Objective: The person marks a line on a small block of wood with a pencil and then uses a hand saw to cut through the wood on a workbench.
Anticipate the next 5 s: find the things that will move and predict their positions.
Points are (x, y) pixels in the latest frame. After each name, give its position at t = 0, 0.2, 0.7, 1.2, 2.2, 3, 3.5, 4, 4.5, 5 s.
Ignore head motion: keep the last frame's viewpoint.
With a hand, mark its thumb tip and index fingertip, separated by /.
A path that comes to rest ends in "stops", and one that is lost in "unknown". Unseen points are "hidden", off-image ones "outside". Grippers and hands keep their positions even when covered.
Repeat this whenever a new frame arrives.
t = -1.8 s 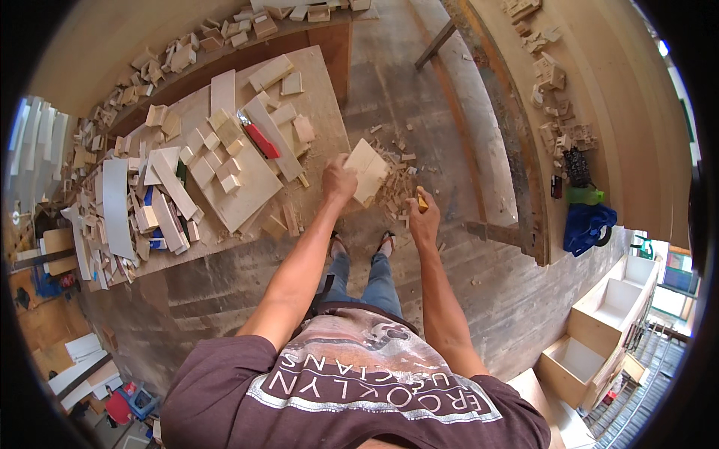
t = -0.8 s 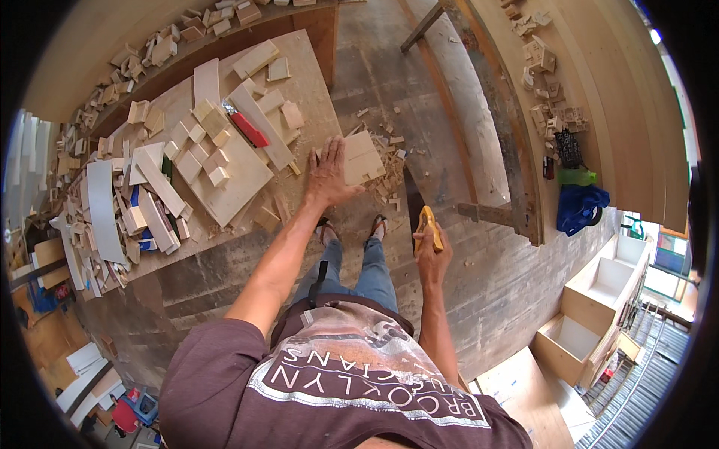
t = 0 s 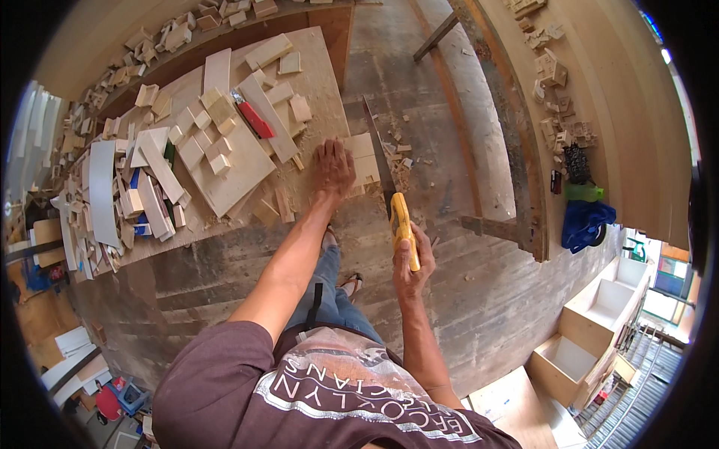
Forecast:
hand saw with yellow handle: (392, 198) (390, 204) (382, 212) (375, 216) (375, 220) (374, 218) (375, 207) (380, 201) (376, 208) (369, 182)
left hand: (350, 155)/(341, 142) (354, 154)/(347, 140) (348, 142)/(340, 140) (350, 139)/(339, 137) (350, 139)/(337, 134) (345, 141)/(336, 135) stops
right hand: (404, 239)/(411, 225) (398, 245)/(407, 229) (387, 251)/(395, 235) (375, 258)/(387, 241) (380, 263)/(389, 246) (379, 262)/(388, 242) (378, 252)/(389, 233) (385, 246)/(396, 226) (383, 249)/(391, 231) (377, 227)/(386, 208)

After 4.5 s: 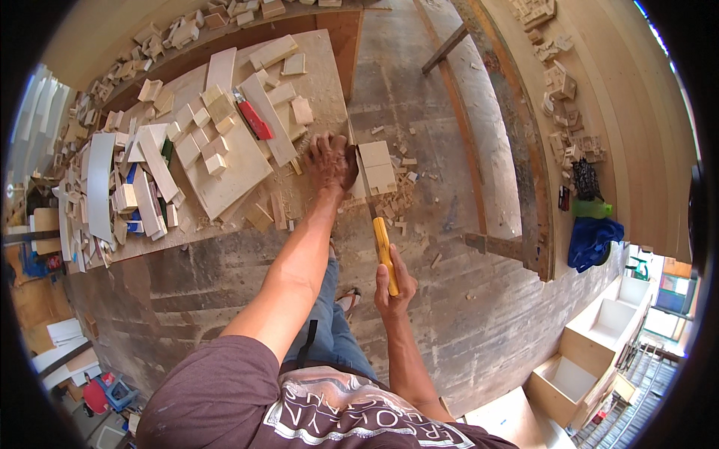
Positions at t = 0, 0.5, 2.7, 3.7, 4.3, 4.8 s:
hand saw with yellow handle: (376, 218) (370, 190) (368, 176) (370, 174) (363, 162) (365, 156)
right hand: (382, 263)/(391, 244) (376, 239)/(387, 219) (366, 201)/(378, 187) (365, 192)/(378, 176) (366, 180)/(378, 169) (367, 178)/(375, 167)

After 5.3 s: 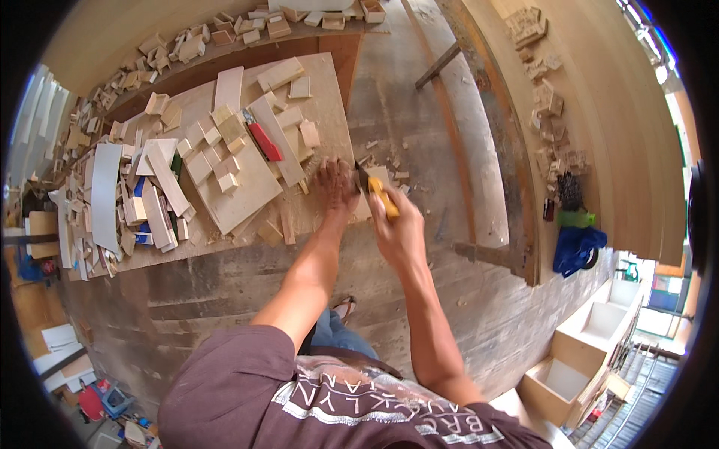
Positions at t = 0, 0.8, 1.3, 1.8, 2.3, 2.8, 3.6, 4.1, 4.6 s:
hand saw with yellow handle: (373, 184) (370, 183) (369, 173) (368, 173) (375, 175) (380, 171) (382, 232) (417, 165) (411, 157)
pencil-marked plywood board: (363, 201) (364, 210) (367, 209) (364, 210) (368, 211) (368, 209) (369, 204) (382, 210) (383, 226)
small rectangular plywood piece: hidden hidden hidden hidden hidden hidden (364, 195) (390, 182) (394, 167)
left hand: (354, 183)/(343, 166) (356, 184)/(345, 167) (357, 183)/(346, 164) (355, 181)/(344, 166) (357, 189)/(345, 166) (352, 182)/(342, 163) (346, 175)/(344, 176) (363, 185)/(359, 183) (380, 211)/(373, 208)
right hand: (375, 203)/(384, 194) (373, 179)/(381, 181) (372, 164)/(376, 174) (367, 157)/(369, 167) (371, 143)/(376, 172) (380, 132)/(383, 158) (379, 190)/(376, 204) (397, 177)/(400, 166) (406, 164)/(408, 156)

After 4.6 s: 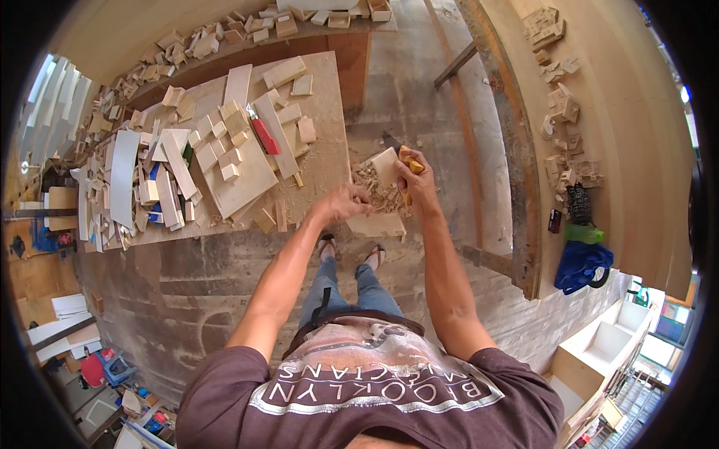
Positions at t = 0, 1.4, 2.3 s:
hand saw with yellow handle: (403, 156) (415, 177) (334, 140)
pencil-marked plywood board: (370, 222) (342, 176) (342, 176)
small rectangular plywood piece: (385, 165) (357, 213) (251, 224)
left hand: (370, 207)/(365, 203) (350, 206)/(354, 205) (247, 224)/(248, 213)
right hand: (397, 162)/(401, 154) (396, 228)/(387, 209) (325, 193)/(312, 169)

